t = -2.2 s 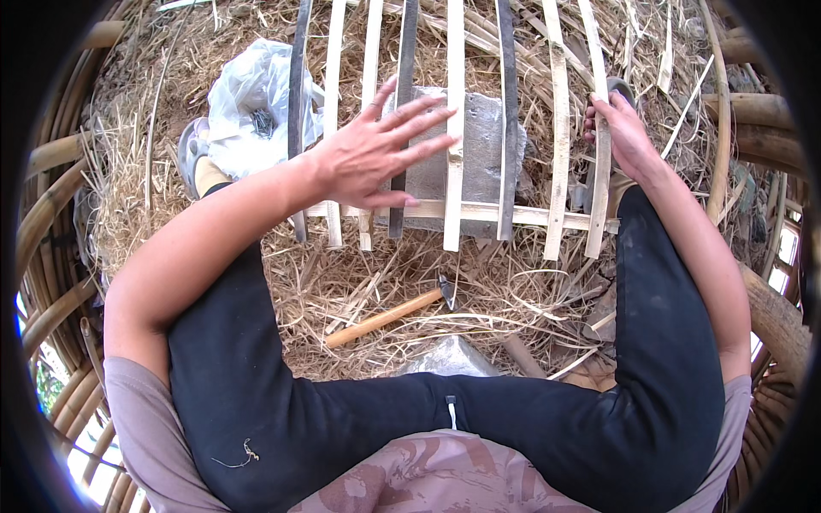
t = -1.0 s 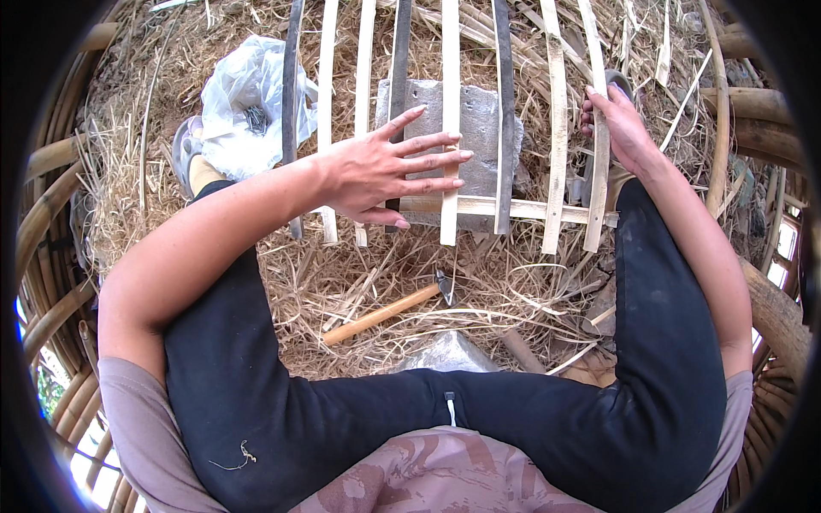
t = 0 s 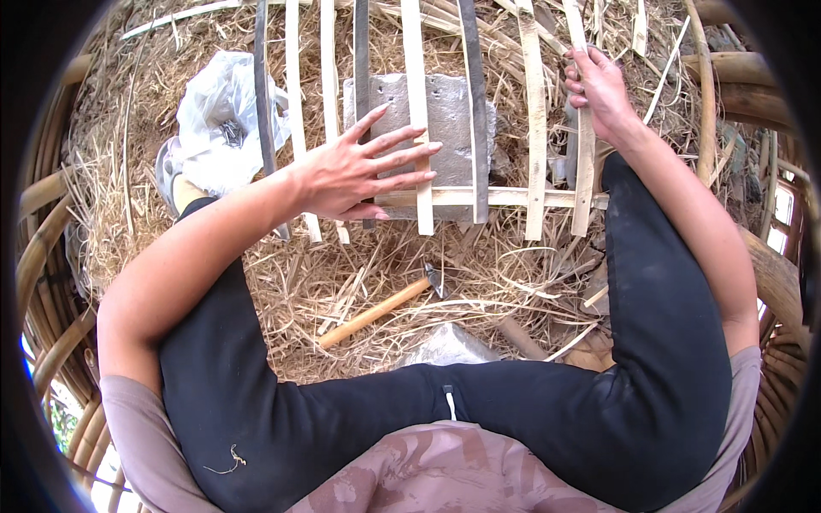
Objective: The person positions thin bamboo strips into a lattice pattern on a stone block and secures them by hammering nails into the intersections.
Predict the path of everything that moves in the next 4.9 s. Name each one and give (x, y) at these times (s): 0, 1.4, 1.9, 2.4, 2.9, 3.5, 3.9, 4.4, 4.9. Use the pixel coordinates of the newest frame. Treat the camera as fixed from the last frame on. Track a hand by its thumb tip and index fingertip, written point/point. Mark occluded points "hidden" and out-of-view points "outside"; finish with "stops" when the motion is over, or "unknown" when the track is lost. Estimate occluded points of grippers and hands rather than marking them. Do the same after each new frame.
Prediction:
bamboo strip lattice: (417, 96) (454, 82) (441, 90) (444, 88) (441, 70) (445, 61) stops
left hand: (389, 223)/(435, 177) (422, 230)/(467, 174) unknown
right hand: (572, 48)/(566, 55) (590, 55)/(588, 65) (568, 61)/(573, 68) (579, 56)/(599, 41) (576, 75)/(592, 43) (581, 67)/(591, 31) (588, 79)/(603, 52) (580, 71)/(599, 37) (483, 119)/(450, 89)

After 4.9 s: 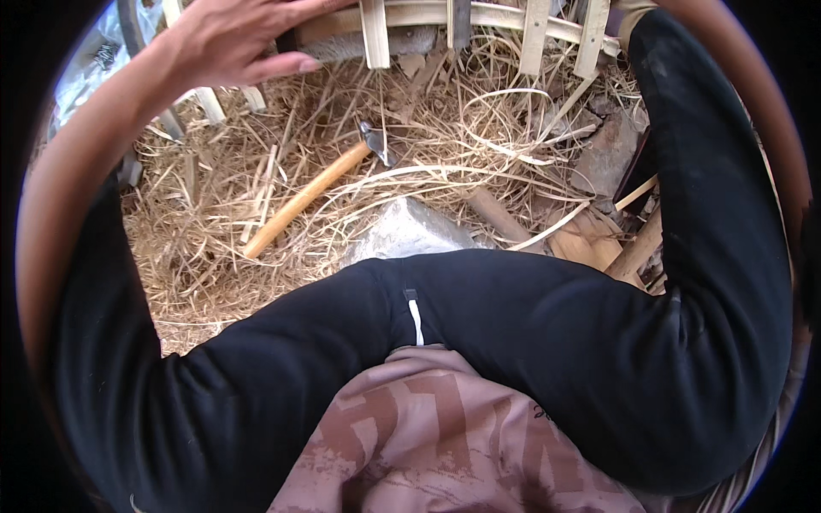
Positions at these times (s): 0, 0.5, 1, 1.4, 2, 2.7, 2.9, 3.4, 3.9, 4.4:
left hand: (324, 67)/outside (315, 83)/(380, 10) unknown

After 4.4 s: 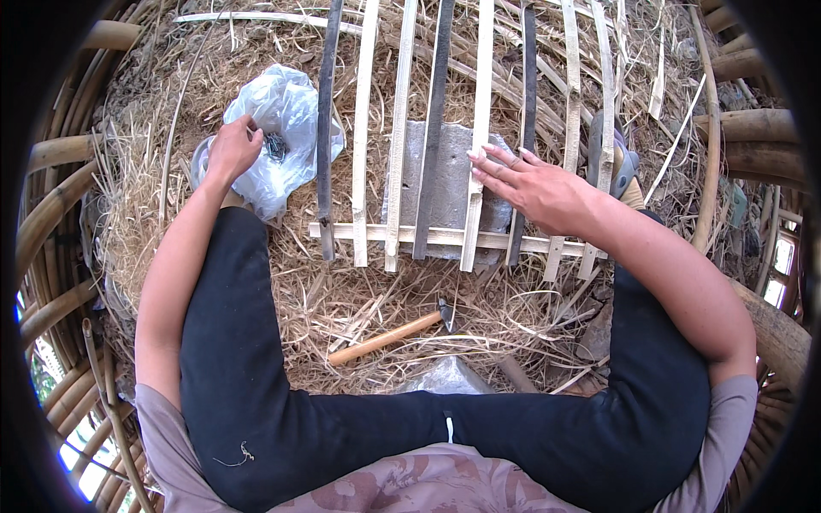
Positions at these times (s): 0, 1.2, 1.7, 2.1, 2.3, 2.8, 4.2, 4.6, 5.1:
small metal nail: hidden hidden hidden hidden (283, 147) (276, 134) (468, 226) (463, 221) (461, 227)
left hand: (259, 131)/(251, 128) (281, 150)/(273, 143) (286, 149)/(280, 144) (279, 150)/(273, 148) (281, 147)/(273, 141) (275, 131)/(274, 133) (467, 227)/(468, 220) (459, 223)/(457, 215) (460, 226)/(457, 221)
right hand: (527, 191)/(478, 166) (535, 199)/(482, 170) (539, 201)/(481, 169) (541, 207)/(481, 170) (542, 208)/(481, 169) (541, 210)/(479, 168) (525, 192)/(471, 162) (520, 195)/(468, 157) (516, 199)/(465, 161)

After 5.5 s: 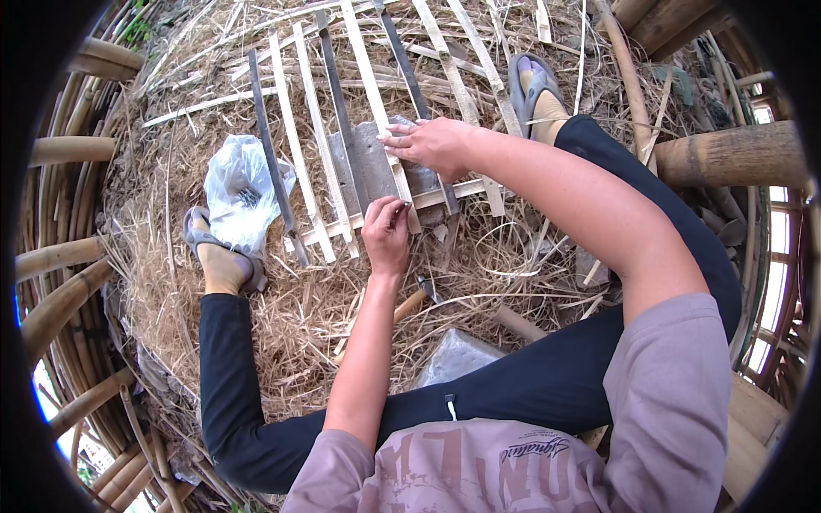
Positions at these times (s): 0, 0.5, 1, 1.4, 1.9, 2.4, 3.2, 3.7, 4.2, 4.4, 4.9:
hammer with wooden handle: (402, 310) (402, 310) (402, 310) (402, 310) (413, 301) (455, 313) (460, 239) (446, 228) (438, 232) stops
small metal nail: (409, 205) (411, 206) (412, 205) (416, 204) (416, 203) (424, 197) (418, 202) stops
left hand: (404, 206)/(401, 201) (406, 209)/(404, 202) (409, 208)/(407, 202) (412, 206)/(410, 202) (416, 205)/(413, 203) (425, 199)/(422, 195) (417, 204)/(415, 199) stops
right hand: (445, 167)/(388, 149) (447, 170)/(388, 148) (418, 158)/(373, 129) (466, 305)/(457, 296) (406, 333)/(412, 329) (451, 292)/(452, 293) (469, 263)/(466, 218) (462, 249)/(476, 253) (455, 253)/(468, 253) stops

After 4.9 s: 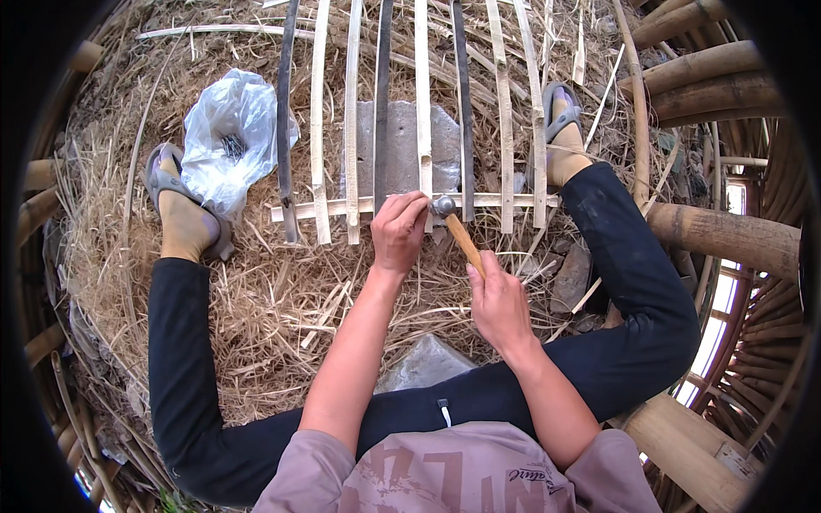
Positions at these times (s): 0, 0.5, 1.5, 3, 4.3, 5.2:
hammer with wooden handle: (464, 242) (468, 246) (465, 251) (471, 258) (463, 251) (479, 242)

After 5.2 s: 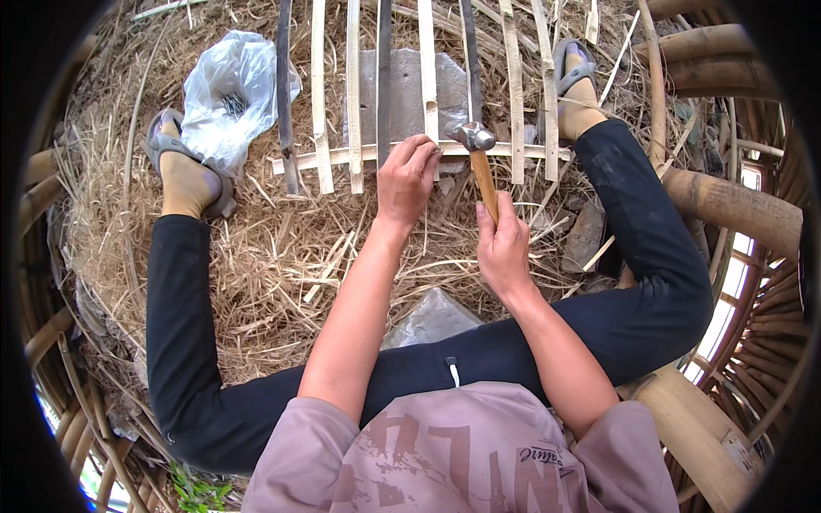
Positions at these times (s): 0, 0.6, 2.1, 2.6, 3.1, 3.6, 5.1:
hammer with wooden handle: (486, 186) (490, 180) (461, 197) stops
left hand: (436, 153)/(434, 147) (426, 156)/(414, 151) (423, 160)/(415, 174) stops
right hand: (480, 206)/(485, 202) (483, 198)/(490, 200) (456, 212)/(463, 211) (456, 210)/(464, 209) (454, 208)/(460, 210) (456, 210)/(463, 209) (458, 213)/(465, 214)

